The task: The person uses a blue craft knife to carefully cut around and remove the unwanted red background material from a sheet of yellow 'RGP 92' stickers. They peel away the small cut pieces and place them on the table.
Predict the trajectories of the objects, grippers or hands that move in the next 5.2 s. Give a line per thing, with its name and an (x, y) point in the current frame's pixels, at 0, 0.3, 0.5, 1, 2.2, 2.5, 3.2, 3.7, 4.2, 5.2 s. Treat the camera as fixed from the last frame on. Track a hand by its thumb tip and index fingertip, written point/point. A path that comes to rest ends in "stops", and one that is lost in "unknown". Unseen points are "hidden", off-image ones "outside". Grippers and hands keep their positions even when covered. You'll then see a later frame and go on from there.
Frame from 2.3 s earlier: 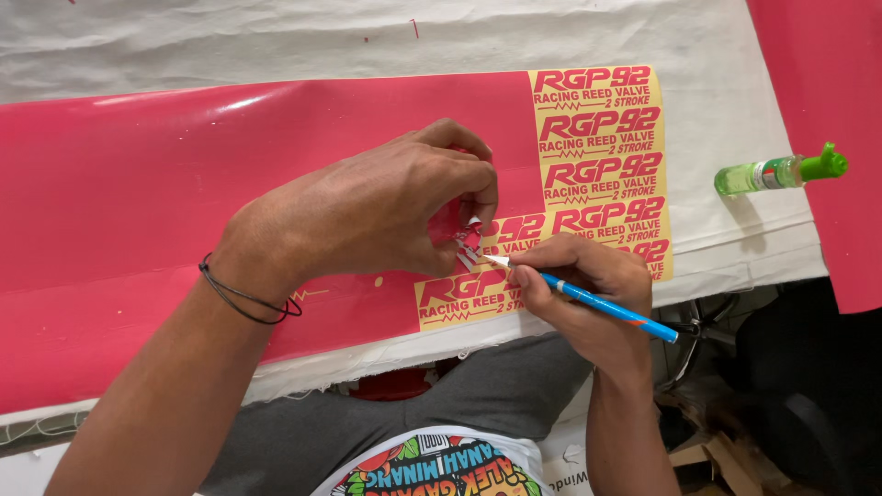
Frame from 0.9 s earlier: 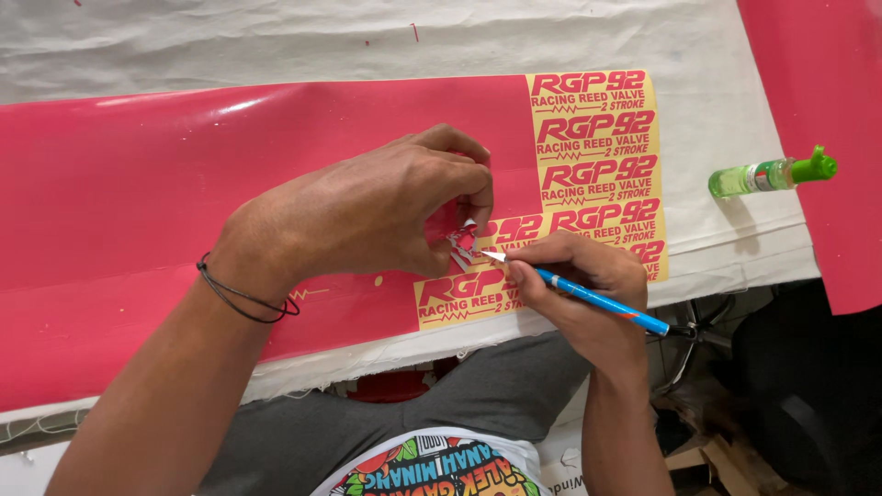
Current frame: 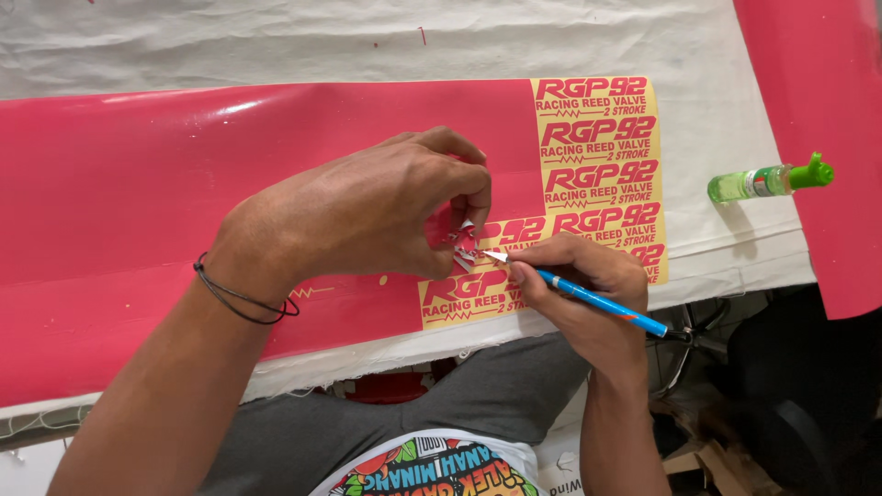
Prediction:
blue craft knife: (576, 291) (577, 292) (575, 290) (581, 278) (571, 273) (569, 277) (560, 281) (566, 299) (564, 298) (559, 299)
red vinyl scrap strip: (466, 247) (463, 246) (461, 243) (466, 227) (465, 228) (457, 235) (450, 265) (447, 268) (447, 268) (437, 268)
left hand: (444, 263)/(452, 237) (440, 262)/(448, 236) (437, 263)/(445, 230) (461, 253)/(464, 231) (468, 241)/(462, 236) (452, 237)/(436, 248) (455, 234)/(405, 251) (457, 232)/(397, 244) (457, 231)/(394, 240) (452, 225)/(385, 223)
right hand: (514, 264)/(515, 261) (512, 268)/(516, 263) (511, 265)/(513, 259) (530, 248)/(526, 236) (521, 248)/(516, 233) (518, 254)/(512, 238) (503, 260)/(500, 253) (507, 278)/(505, 273) (517, 265)/(506, 248) (499, 272)/(493, 265)

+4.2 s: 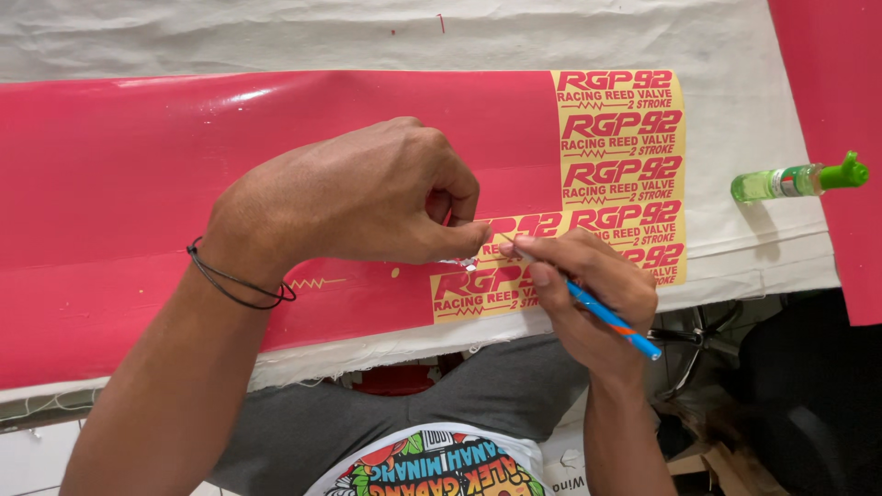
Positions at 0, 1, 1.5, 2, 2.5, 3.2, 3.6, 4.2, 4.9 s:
blue craft knife: (582, 296) (574, 297) (575, 295) (571, 293) (568, 293) (565, 293) (564, 293) (567, 299) (555, 296)
red vinyl scrap strip: (462, 262) (452, 262) (451, 264) (449, 269) (442, 258) (426, 258) (425, 257) (418, 258) (411, 258)
left hand: (473, 224)/(408, 232) (467, 219)/(400, 214) (463, 222)/(399, 210) (475, 228)/(398, 225) (454, 263)/(424, 259) (413, 258)/(405, 259) (394, 251)/(403, 257) (384, 255)/(396, 265) (362, 264)/(388, 266)
right hand: (533, 261)/(522, 243) (513, 267)/(508, 260) (513, 265)/(508, 260) (517, 266)/(507, 259) (509, 265)/(501, 255) (509, 266)/(501, 253) (503, 269)/(504, 258) (505, 274)/(507, 271) (495, 278)/(494, 261)

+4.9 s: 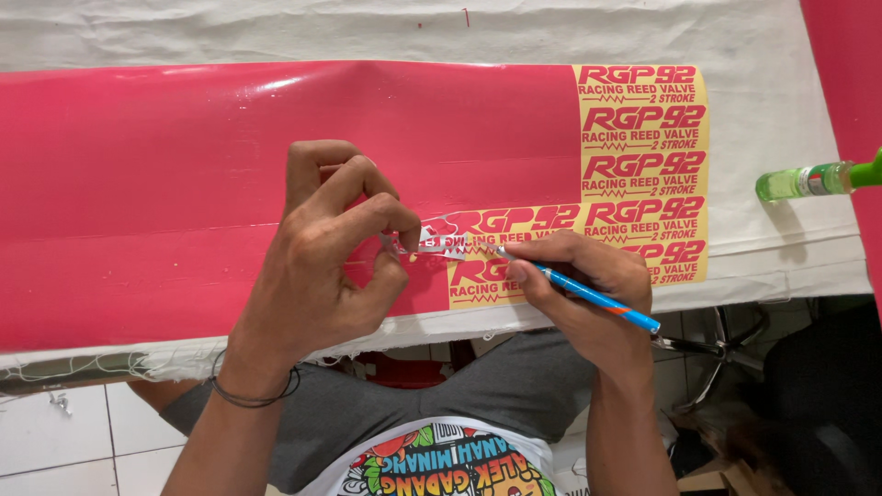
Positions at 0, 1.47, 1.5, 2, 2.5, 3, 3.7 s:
blue craft knife: (571, 285) (558, 284) (559, 284) (550, 282) (546, 284) (555, 285) (552, 300)
red vinyl scrap strip: (430, 240) (410, 246) (408, 246) (399, 243) (391, 228) (338, 180) outside
left hand: (383, 244)/(407, 246) (393, 223)/(378, 242) (391, 222)/(376, 242) (374, 215)/(369, 237) (374, 203)/(352, 212) (345, 179)/(321, 145) outside
right hand: (511, 266)/(511, 249) (504, 269)/(514, 260) (504, 268)/(514, 260) (497, 278)/(506, 258) (498, 282)/(502, 258) (508, 280)/(509, 259) (514, 293)/(517, 272)

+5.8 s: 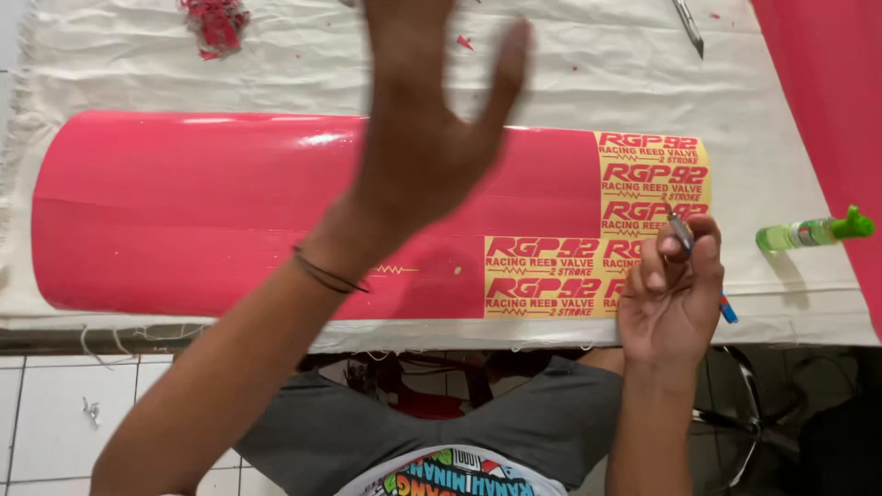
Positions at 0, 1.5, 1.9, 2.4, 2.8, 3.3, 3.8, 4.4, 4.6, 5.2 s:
blue craft knife: (700, 265) (842, 381) (786, 275) (852, 293) (801, 272) (605, 299) (590, 269) (534, 242) (540, 247) (555, 291)
small green bottle: (810, 233) (810, 233) (765, 239) outside (755, 241) stops
left hand: (519, 26)/outside (509, 172)/(503, 178) (450, 199)/(453, 178) (462, 205)/(469, 183) (488, 193)/(484, 176) (502, 177)/(492, 165) stops
right hand: (708, 245)/(695, 229) outside/(805, 318) (751, 231)/(785, 217) outside (749, 230)/(794, 220) (606, 271)/(577, 221) (590, 260)/(564, 218) (538, 221)/(506, 186) (539, 222)/(513, 191) (555, 277)/(534, 238)

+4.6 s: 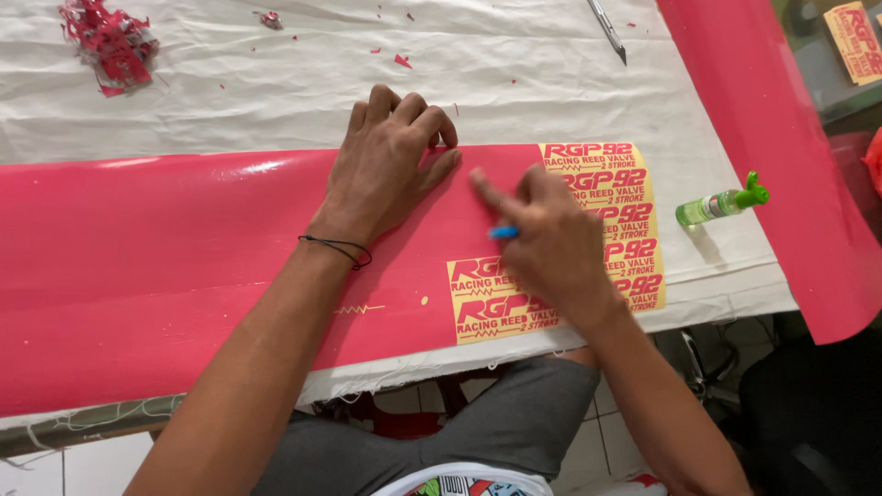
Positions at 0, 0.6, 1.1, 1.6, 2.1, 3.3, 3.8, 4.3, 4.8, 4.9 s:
blue craft knife: (509, 233) (530, 279) (507, 249) (493, 315) (549, 247) (488, 268) (476, 242) (505, 229) (560, 236) (569, 276)
right hand: (504, 206)/(471, 175) (527, 263)/(501, 224) (496, 225)/(470, 189) (492, 285)/(472, 239) (536, 219)/(521, 186) (487, 241)/(453, 207) (475, 216)/(448, 187) (507, 202)/(476, 172) (573, 217)/(541, 180) (564, 247)/(543, 215)

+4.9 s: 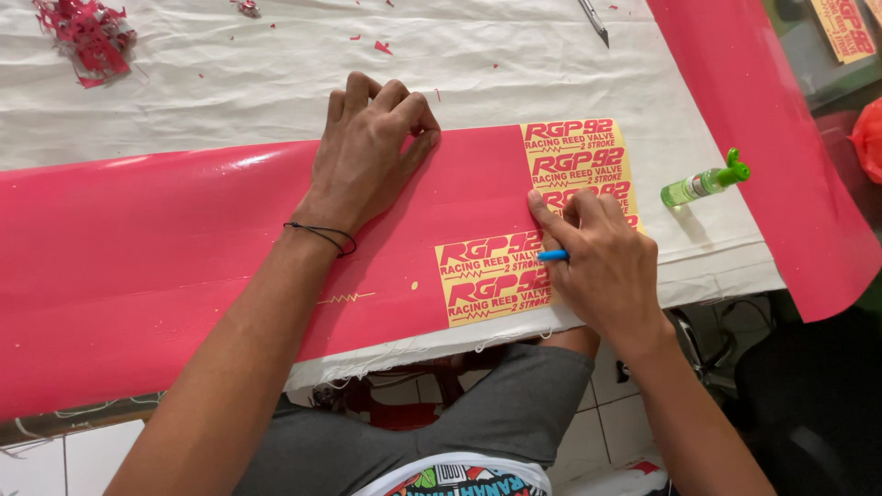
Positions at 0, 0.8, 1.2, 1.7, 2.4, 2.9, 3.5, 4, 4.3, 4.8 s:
blue craft knife: (555, 255) (554, 236) (675, 299) (636, 233) (614, 231) (614, 232) (632, 245) (613, 242) stops
left hand: (426, 132)/(422, 136) (428, 131)/(423, 133) (431, 134)/(425, 137) (477, 161)/(475, 147) (526, 197)/(524, 178) (527, 200)/(528, 178) (528, 209)/(525, 205) (524, 210)/(525, 207) (525, 209)/(524, 209) (523, 216)/(525, 209)
right hand: (550, 227)/(529, 196) (549, 212)/(526, 181) (659, 249)/(650, 188) (594, 213)/(585, 209) (573, 213)/(570, 210) (573, 217)/(571, 210) (594, 221)/(582, 221) (577, 225)/(568, 220) stops

